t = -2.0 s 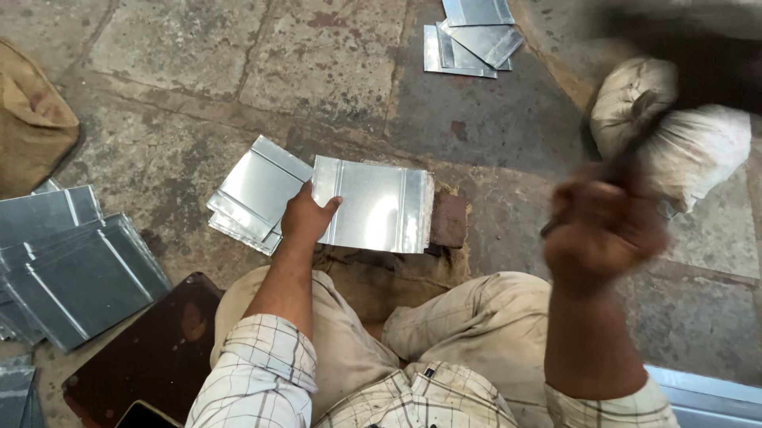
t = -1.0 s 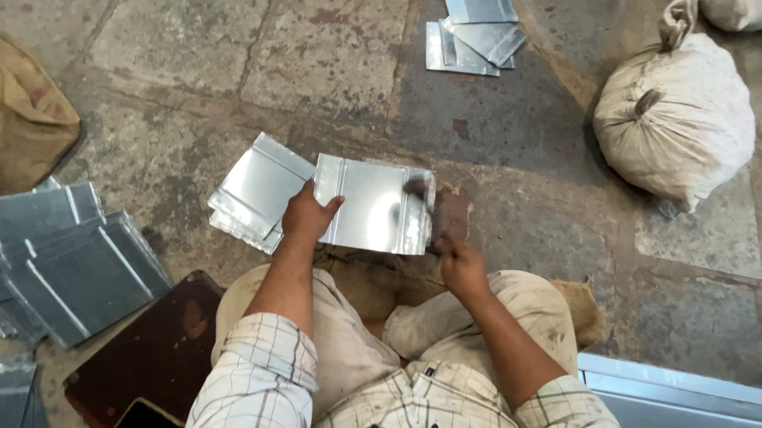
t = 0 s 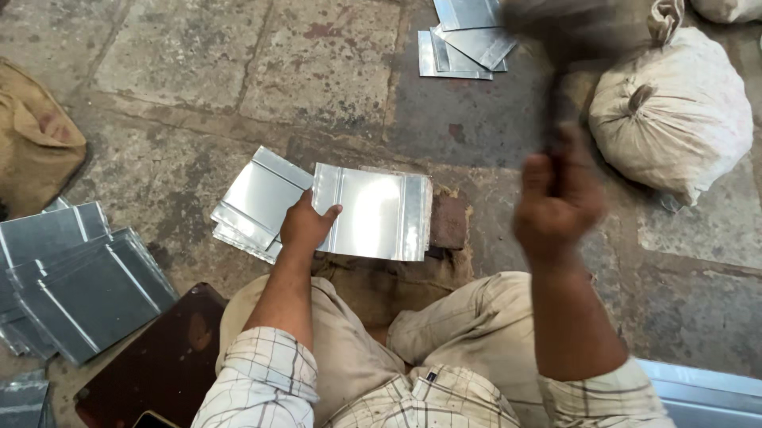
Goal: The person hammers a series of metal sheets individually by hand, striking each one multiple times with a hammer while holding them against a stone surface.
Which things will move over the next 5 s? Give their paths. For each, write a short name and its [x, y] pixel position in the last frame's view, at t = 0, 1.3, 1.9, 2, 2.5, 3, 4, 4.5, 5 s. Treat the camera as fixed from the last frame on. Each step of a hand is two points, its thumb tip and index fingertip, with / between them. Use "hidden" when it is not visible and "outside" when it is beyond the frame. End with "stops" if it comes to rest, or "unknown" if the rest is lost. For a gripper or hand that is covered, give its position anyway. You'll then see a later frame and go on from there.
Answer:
dark iron hammer: [557, 101] [461, 113] [433, 169] [454, 138] [433, 191] [443, 203] [502, 128] [437, 205] [481, 217]
right hand: [534, 167]/[555, 141] [470, 169]/[484, 140] [444, 200]/[454, 175] [460, 184]/[475, 156] [441, 216]/[450, 195] [450, 223]/[455, 205] [501, 179]/[524, 152] [450, 230]/[455, 204] [477, 237]/[476, 217]

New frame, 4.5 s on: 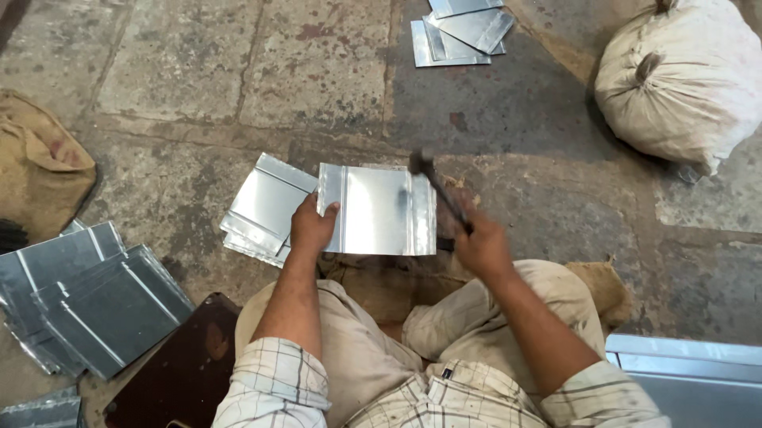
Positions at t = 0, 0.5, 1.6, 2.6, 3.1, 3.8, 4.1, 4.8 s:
ridged shiny metal sheet: [376, 210] [376, 210] [373, 214] [369, 204] [368, 203] [363, 202] [367, 200] [363, 210]
dark iron hammer: [442, 194] [487, 204] [540, 124] [480, 224] [518, 196] [438, 243] [527, 212] [496, 195]
left hand: [338, 204]/[319, 193] [335, 203]/[320, 193] [333, 203]/[320, 206] [332, 197]/[321, 210] [330, 197]/[320, 211] [324, 195]/[320, 204] [328, 195]/[329, 178] [326, 207]/[328, 187]
right hand: [456, 220]/[460, 193] [483, 224]/[481, 204] [518, 189]/[540, 159] [470, 237]/[473, 228] [491, 233]/[505, 214] [453, 270]/[456, 250] [500, 247]/[519, 219] [490, 230]/[504, 206]

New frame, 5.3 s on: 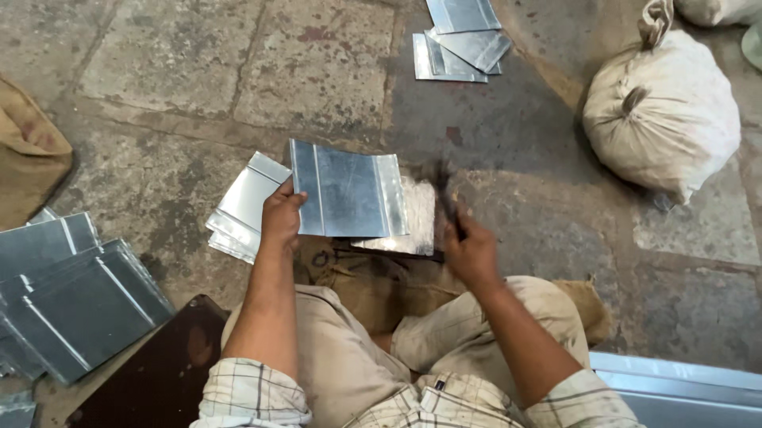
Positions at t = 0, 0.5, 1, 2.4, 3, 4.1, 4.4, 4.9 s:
ridged shiny metal sheet: [348, 193] [349, 194] [352, 198] [355, 204] [360, 206] [363, 219] [370, 210] [387, 217]
dark iron hammer: [448, 202] [424, 221] [479, 197] [439, 211] [443, 197] [471, 263] stops
left hand: [308, 187]/[310, 163] [309, 191]/[312, 169] [311, 194]/[314, 169] [315, 197]/[319, 171] [319, 198]/[323, 173] [329, 211]/[329, 209] [336, 202]/[336, 195] [335, 245]/[351, 217]
right hand: [445, 222]/[451, 207] [436, 231]/[440, 209] [462, 213]/[469, 194] [443, 218]/[449, 205] [442, 215]/[447, 199] [460, 248]/[454, 259] [451, 250]/[450, 260] [451, 247]/[451, 256]

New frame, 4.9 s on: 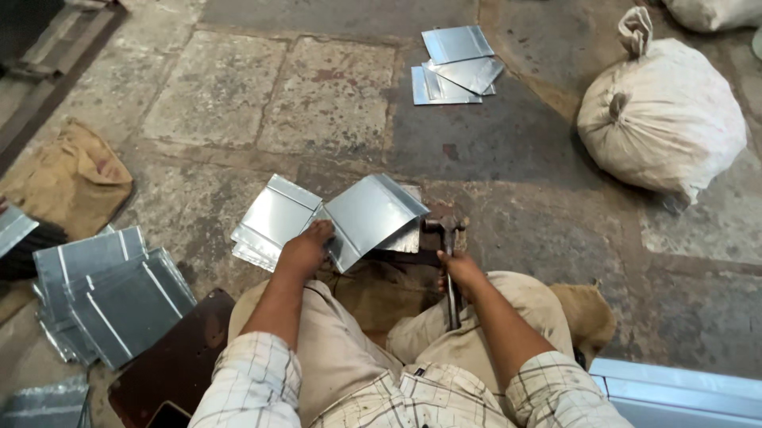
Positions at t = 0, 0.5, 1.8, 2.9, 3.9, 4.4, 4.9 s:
ridged shiny metal sheet: [370, 218] [360, 205] [356, 203] [357, 205] [363, 208] stops
dark iron hammer: [450, 256] [450, 252] [418, 215] [467, 235] [509, 144] [435, 191] [411, 233]
left hand: [323, 243]/[337, 218] [335, 215]/[327, 225] [333, 197]/[309, 217] [335, 198]/[306, 211] [340, 201]/[312, 209] stops
right hand: [433, 244]/[435, 254] [435, 243]/[437, 251] [419, 232]/[425, 215] [441, 236]/[446, 217] [497, 193]/[502, 168] [446, 215]/[449, 206] [435, 236]/[439, 232]

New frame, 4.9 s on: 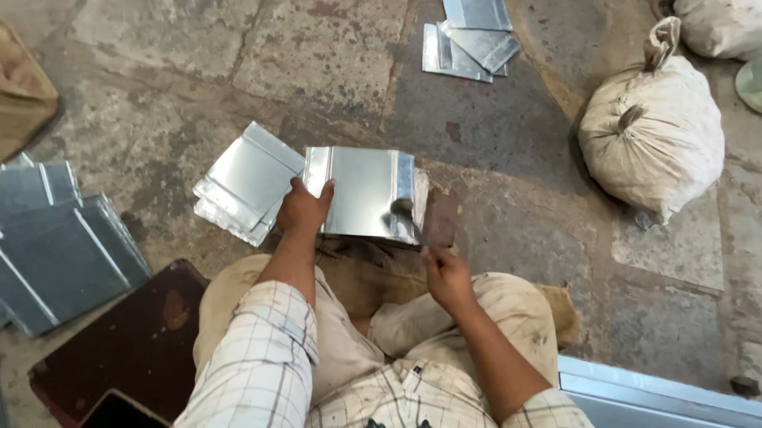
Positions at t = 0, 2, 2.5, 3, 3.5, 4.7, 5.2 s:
ridged shiny metal sheet: [360, 193] [361, 200] [361, 202] [364, 205] stops
dark iron hammer: [416, 232] [418, 221] [573, 255] [635, 159] [470, 168] [439, 195] [428, 192]
left hand: [337, 179]/[298, 182] [346, 187]/[299, 178] [346, 191]/[300, 179] [347, 194]/[303, 177] [345, 194]/[302, 176] [346, 199]/[301, 175] [347, 201]/[304, 175]
right hand: [443, 240]/[446, 235] [444, 240]/[440, 238] [540, 268]/[531, 245] [588, 202]/[594, 177] [473, 208]/[475, 195] [449, 214]/[456, 195] [432, 202]/[436, 192]

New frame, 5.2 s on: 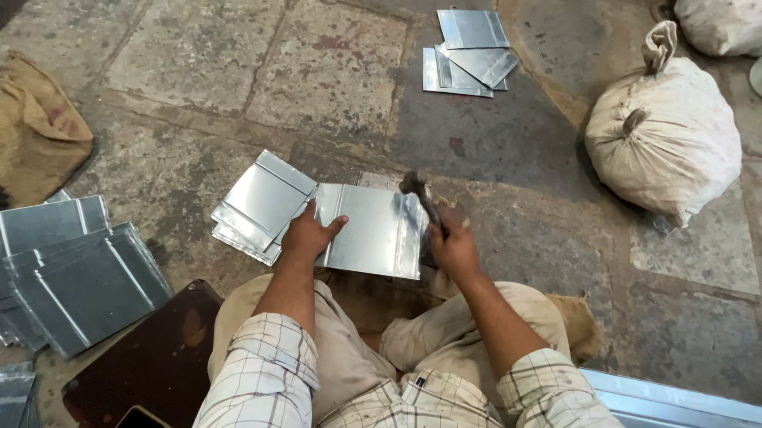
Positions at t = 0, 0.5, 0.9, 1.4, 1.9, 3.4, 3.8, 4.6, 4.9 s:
ridged shiny metal sheet: [368, 229] [370, 229] [371, 228] [370, 228] [373, 225] [372, 218] [370, 218] [360, 210] [354, 204]
dark iron hammer: [429, 208] [493, 192] [458, 154] [443, 201] [439, 217] [444, 204] [451, 232] [423, 248] [431, 252]
left hand: [351, 220]/[310, 198] [352, 217]/[313, 193] [351, 217]/[317, 196] [351, 216]/[314, 197] [351, 213]/[317, 197] [347, 205]/[321, 196] [347, 203]/[313, 194] [335, 195]/[311, 197] [325, 194]/[301, 204]
right hand: [432, 218]/[436, 208] [476, 211]/[478, 196] [462, 194]/[471, 174] [449, 222]/[455, 206] [448, 233]/[454, 216] [451, 233]/[460, 215] [442, 249]/[446, 238] [430, 274]/[436, 261] [436, 278]/[442, 265]

